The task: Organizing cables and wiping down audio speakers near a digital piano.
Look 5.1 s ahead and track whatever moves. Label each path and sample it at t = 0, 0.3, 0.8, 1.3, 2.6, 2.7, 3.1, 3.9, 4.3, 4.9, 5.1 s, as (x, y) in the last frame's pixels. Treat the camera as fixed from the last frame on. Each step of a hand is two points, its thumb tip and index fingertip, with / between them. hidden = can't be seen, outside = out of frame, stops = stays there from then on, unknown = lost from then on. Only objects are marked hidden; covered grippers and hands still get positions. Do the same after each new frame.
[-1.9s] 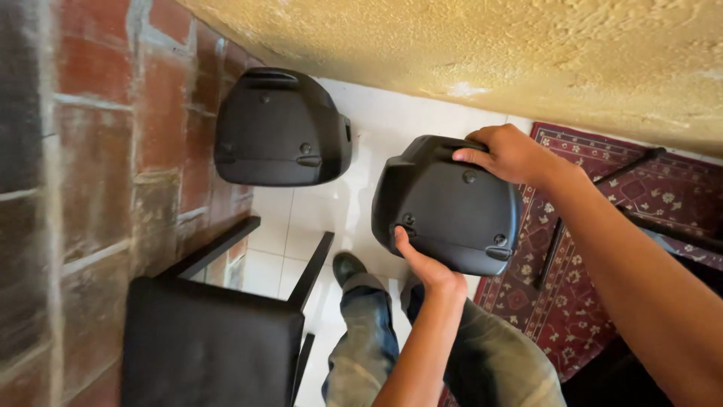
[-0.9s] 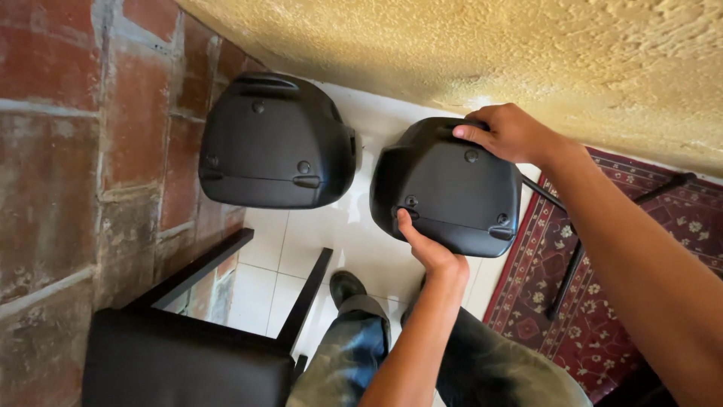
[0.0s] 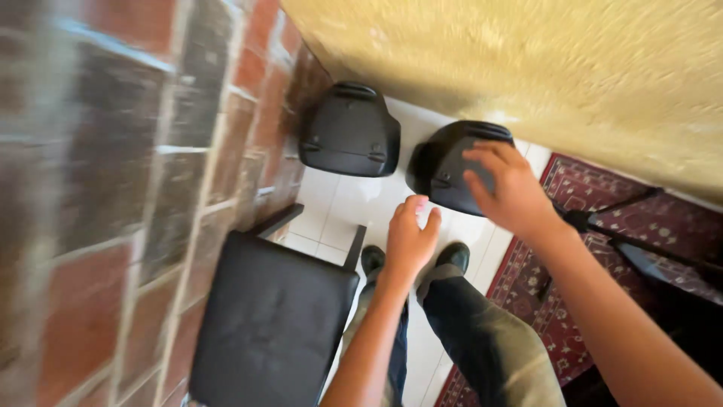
left hand: (436, 209)/(425, 198) (389, 286)/(377, 245) unknown
right hand: (468, 176)/(468, 154) (466, 281)/(458, 232) unknown

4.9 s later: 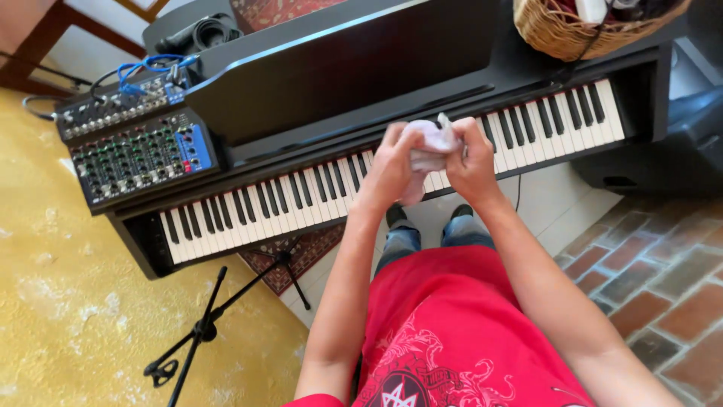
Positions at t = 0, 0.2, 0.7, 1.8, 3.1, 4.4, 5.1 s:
pale pink cloth: (425, 153) (416, 129) (411, 140) stops
black power adapter with cable: hidden hidden hidden outside (558, 71) (501, 107) (593, 134)
left hand: (424, 163)/(421, 139) (404, 149)/(398, 129) (497, 111)/(502, 97) outside (525, 88)/(508, 63) (419, 148)/(413, 111) (606, 134)/(598, 117)
right hand: (456, 137)/(452, 134) (463, 141)/(463, 128) (586, 122)/(586, 104) outside (592, 75)/(569, 51) (525, 117)/(510, 102) (614, 146)/(635, 124)

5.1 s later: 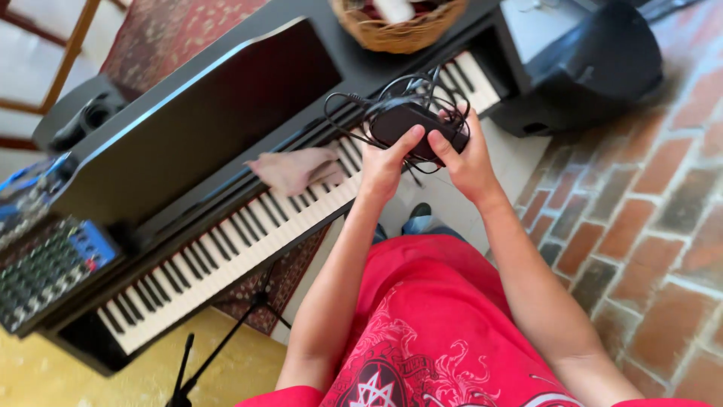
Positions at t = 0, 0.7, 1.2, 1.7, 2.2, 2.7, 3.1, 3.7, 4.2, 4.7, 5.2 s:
black power adapter with cable: (413, 130) (549, 152) (526, 149) (401, 160) (262, 208) (208, 217) (191, 210) (212, 218) (239, 207) (348, 158) (532, 151)
left hand: (417, 130)/(412, 115) (565, 148)/(553, 138) (544, 138)/(529, 124) (407, 165)/(388, 131) (254, 205)/(252, 184) (201, 211)/(195, 194) (172, 205)/(168, 196) (175, 218)/(175, 208) (231, 207)/(228, 193) (355, 151)/(344, 135) (523, 149)/(516, 144)
right hand: (434, 135)/(449, 108) (577, 168)/(584, 117) (526, 162)/(553, 119) (409, 176)/(418, 119) (269, 187)/(270, 165) (200, 194)/(195, 159) (257, 216)/(216, 178) (250, 186)/(250, 180) (267, 162)/(257, 148) (363, 129)/(373, 122) (554, 158)/(566, 135)

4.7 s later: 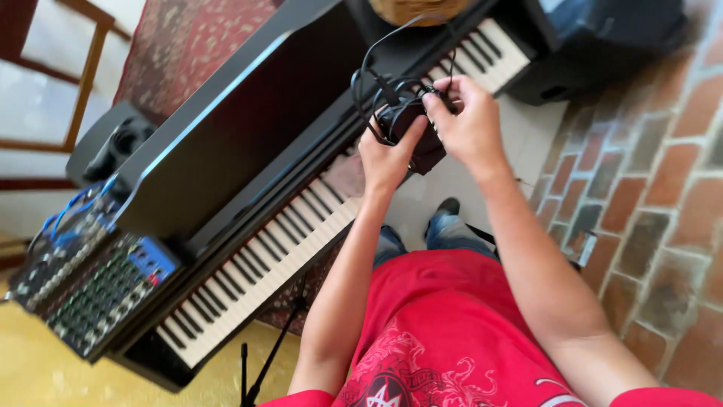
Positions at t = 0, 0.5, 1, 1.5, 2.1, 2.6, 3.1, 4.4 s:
black power adapter with cable: (413, 130) (606, 91) (686, 107) (602, 114) (415, 118) (429, 78) outside outside
left hand: (421, 121)/(404, 108) (593, 93)/(580, 91) (673, 85)/(660, 92) (603, 70)/(599, 78) (384, 79)/(410, 76) (399, 41)/(415, 44) outside outside
right hand: (429, 97)/(437, 89) (637, 92)/(649, 64) (709, 126)/outside (651, 114)/(622, 104) (443, 101)/(429, 107) (467, 22)/(455, 15) outside outside

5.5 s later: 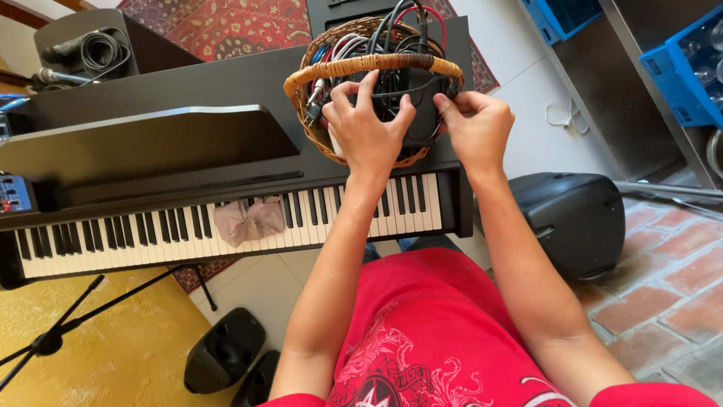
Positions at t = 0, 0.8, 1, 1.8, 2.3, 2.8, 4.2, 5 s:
black power adapter with cable: (420, 107) (429, 112) (413, 114) (389, 107) (427, 90) (424, 89) (429, 95) (429, 94)
left hand: (405, 101)/(375, 73) (397, 122)/(366, 100) (420, 124)/(396, 108) (402, 118)/(370, 101) (439, 90)/(411, 70) (442, 97)/(404, 70) (387, 99)/(343, 79) (374, 104)/(334, 62)
right hand: (439, 96)/(446, 105) (449, 104)/(458, 105) (437, 107)/(451, 107) (413, 116)/(415, 96) (445, 105)/(469, 83) (443, 108)/(479, 61) (404, 109)/(457, 91) (406, 94)/(462, 93)

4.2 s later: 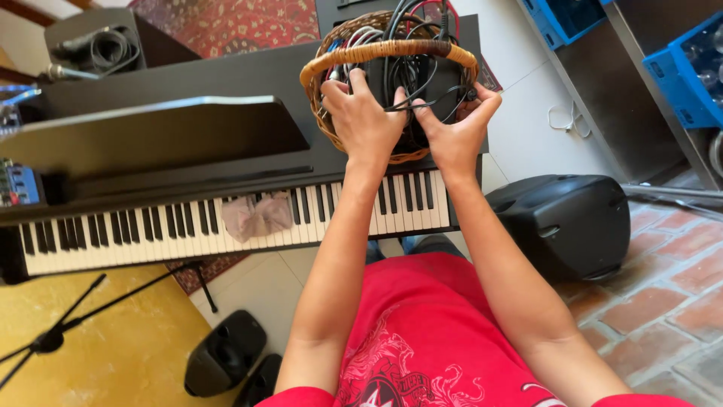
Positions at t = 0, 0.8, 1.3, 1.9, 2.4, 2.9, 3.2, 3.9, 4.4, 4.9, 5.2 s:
left hand: (401, 92)/(358, 72) (388, 97)/(350, 55) (339, 114)/(344, 86) (354, 102)/(344, 102) (319, 75)/(300, 54) (313, 75)/(303, 63) stops
right hand: (418, 102)/(471, 84) (420, 87)/(475, 86) (442, 123)/(483, 88) (489, 109)/(513, 70) (453, 69)/(460, 49) (456, 65)/(462, 52) (465, 69)/(468, 44) (496, 89)/(470, 50) (502, 95)/(489, 79) (502, 126)/(514, 115) (443, 138)/(489, 109)

